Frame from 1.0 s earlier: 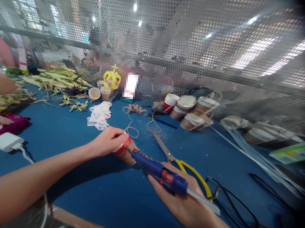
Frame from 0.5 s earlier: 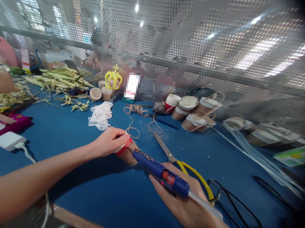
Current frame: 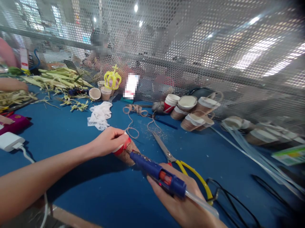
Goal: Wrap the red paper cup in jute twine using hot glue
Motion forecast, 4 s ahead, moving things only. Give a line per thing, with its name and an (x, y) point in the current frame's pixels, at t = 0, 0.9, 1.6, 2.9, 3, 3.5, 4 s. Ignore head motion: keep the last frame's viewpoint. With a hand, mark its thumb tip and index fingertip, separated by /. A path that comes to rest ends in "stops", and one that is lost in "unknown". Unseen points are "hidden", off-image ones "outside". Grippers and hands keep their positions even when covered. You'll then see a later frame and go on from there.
blue hot glue gun: (160, 175) (161, 174) (164, 173) (165, 172) (165, 171) (167, 167) (168, 162)
left hand: (129, 138)/(124, 147) (129, 139)/(132, 150) (130, 140)/(134, 150) (130, 141)/(131, 150) (130, 141)/(132, 151) (129, 141)/(129, 151) (130, 143)/(124, 154)
right hand: (150, 175)/(152, 182) (151, 173)/(153, 181) (153, 172)/(154, 181) (155, 172)/(153, 176) (154, 172)/(152, 175) (159, 177)/(156, 175) (156, 166)/(160, 175)

